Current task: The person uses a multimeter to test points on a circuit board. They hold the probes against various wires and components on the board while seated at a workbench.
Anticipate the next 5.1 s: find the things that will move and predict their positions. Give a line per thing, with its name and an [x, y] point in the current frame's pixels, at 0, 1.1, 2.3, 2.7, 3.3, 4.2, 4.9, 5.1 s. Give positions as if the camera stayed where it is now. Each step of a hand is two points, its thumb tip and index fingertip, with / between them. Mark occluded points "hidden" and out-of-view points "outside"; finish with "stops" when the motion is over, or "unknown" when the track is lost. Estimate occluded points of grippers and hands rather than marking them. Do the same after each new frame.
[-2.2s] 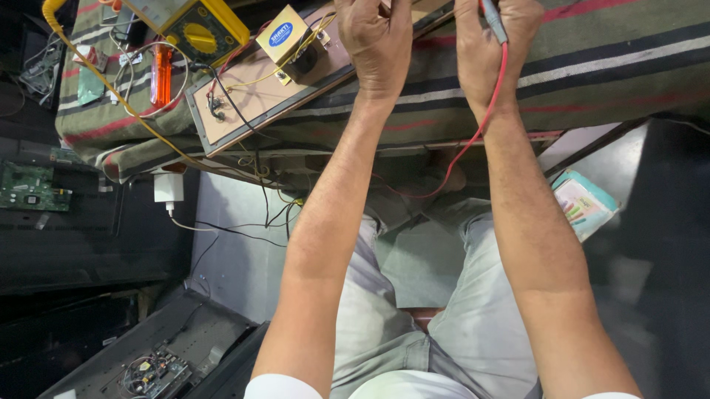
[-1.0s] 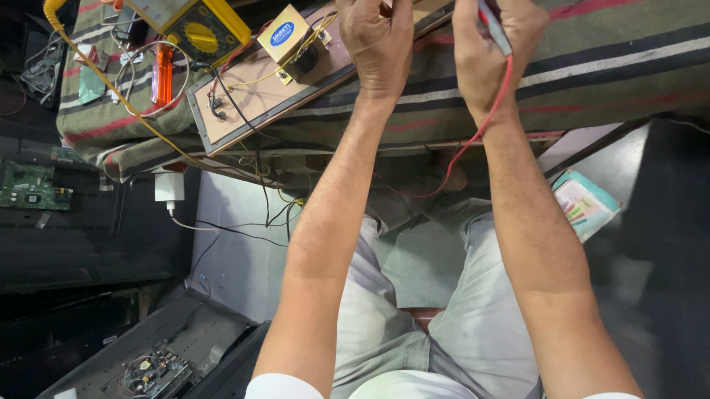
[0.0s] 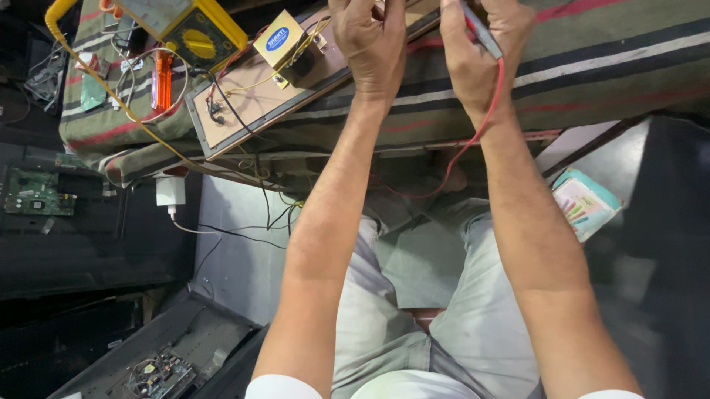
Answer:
grey test probe with red lead: [483, 33] [471, 27] [469, 41] [457, 36] [453, 36] [463, 31] [452, 31] [448, 33]
red test probe with black lead: hidden hidden hidden hidden [376, 18] [371, 18] [364, 20] [360, 20]
right hand: outside/[454, 12] outside/[453, 8] [443, 7]/[448, 5] [433, 5]/[441, 1] [430, 6]/[436, 0] outside outside outside

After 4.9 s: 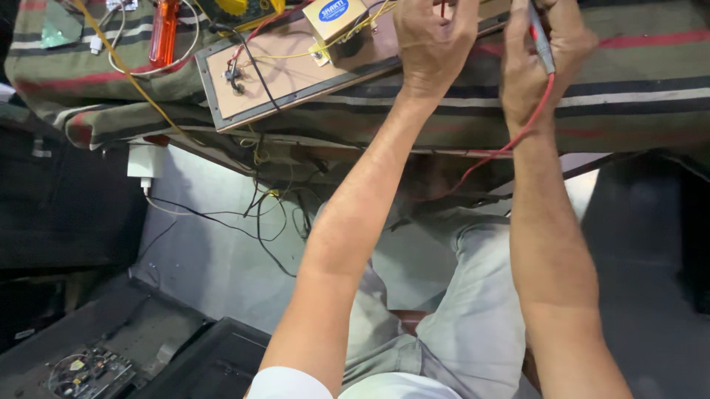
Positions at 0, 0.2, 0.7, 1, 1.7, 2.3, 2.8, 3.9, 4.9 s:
grey test probe with red lead: [540, 40] [535, 41] [517, 45] [520, 44] [524, 41] [531, 42] [532, 40] [536, 42] [538, 42]
red test probe with black lead: [443, 9] [441, 8] [442, 6] [442, 6] [448, 5] [454, 3] [457, 1] outside outside
left hand: outside/[454, 1] outside outside/[453, 0] outside outside outside outside outside outside
right hand: outside/[528, 1] outside/[522, 2] [505, 8]/outside [504, 5]/outside [511, 4]/outside [517, 1]/outside outside outside [519, 3]/outside

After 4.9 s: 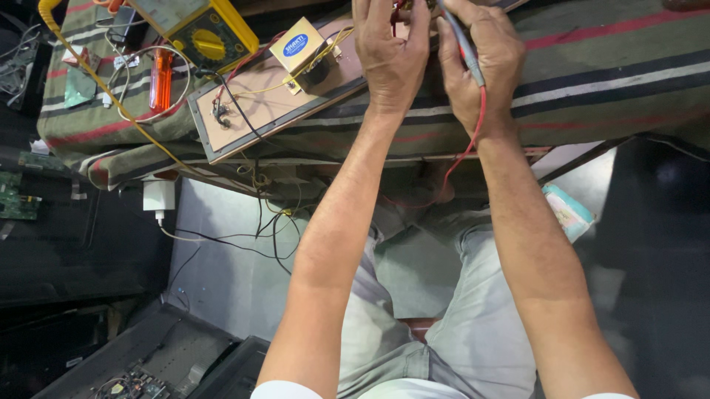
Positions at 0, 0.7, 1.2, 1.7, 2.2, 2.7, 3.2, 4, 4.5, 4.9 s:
right hand: [444, 21]/outside [442, 22]/[446, 0] [444, 21]/[450, 2] [454, 15]/[458, 2] [447, 18]/outside [444, 16]/outside [461, 16]/[464, 0] [455, 16]/outside [454, 10]/outside [452, 9]/outside

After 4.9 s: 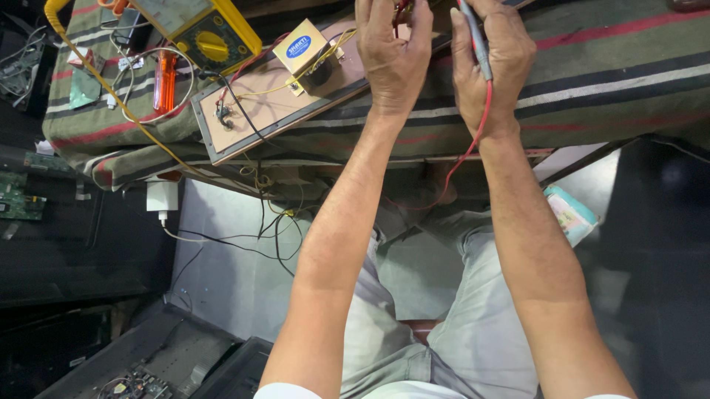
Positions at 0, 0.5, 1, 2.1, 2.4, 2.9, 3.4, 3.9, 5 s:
grey test probe with red lead: [479, 47] [502, 54] [502, 53] [418, 270] [411, 277] [407, 284] [379, 328] [299, 306] [230, 89]
red test probe with black lead: [401, 11] outside [400, 248] [380, 265] [378, 275] [357, 300] [329, 299] [296, 257] hidden
left hand: outside outside [414, 236]/[417, 225] [392, 256]/[389, 254] [390, 265]/[386, 263] [363, 290]/[365, 282] [328, 288]/[332, 267] [280, 246]/[290, 221] unknown
right hand: [455, 11]/outside [488, 11]/outside [490, 21]/[502, 13] [397, 251]/[403, 242] [390, 259]/[396, 249] [382, 273]/[389, 276] [370, 313]/[359, 298] [284, 279]/[270, 261] [222, 84]/[211, 74]

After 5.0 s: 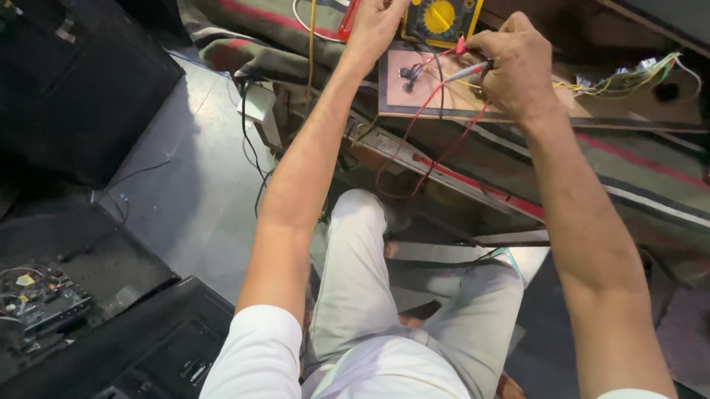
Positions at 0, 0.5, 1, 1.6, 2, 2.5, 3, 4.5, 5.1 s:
grey test probe with red lead: [470, 70] [466, 62] [475, 46] [485, 40] [480, 43] [474, 35] [470, 40] outside [684, 203]
yellow analog multimeter: hidden [440, 13] [441, 14] [446, 12] [446, 11] [444, 6] [443, 8] outside outside
right hand: [464, 61]/[468, 49] [463, 58]/[468, 44] [476, 55]/[488, 17] [469, 52]/[469, 16] [468, 55]/[471, 18] [456, 51]/[464, 6] [457, 52]/[470, 9] outside outside

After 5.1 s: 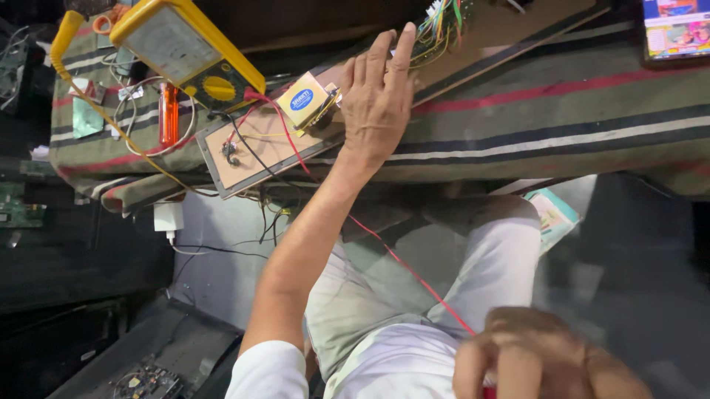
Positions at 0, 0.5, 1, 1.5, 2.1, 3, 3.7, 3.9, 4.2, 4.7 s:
grey test probe with red lead: [487, 192] [403, 161] [380, 145] hidden hidden hidden hidden hidden hidden [421, 126]
left hand: [412, 78]/[406, 28] [412, 76]/[412, 25] [413, 71]/[421, 36] stops
right hand: [586, 381]/outside [418, 142]/[439, 84] [396, 138]/[419, 84] [393, 147]/[412, 92] [391, 146]/[416, 85] [391, 149]/[429, 76] [395, 137]/[433, 70] [397, 136]/[435, 69] [397, 137]/[435, 67] [422, 118]/[453, 74]

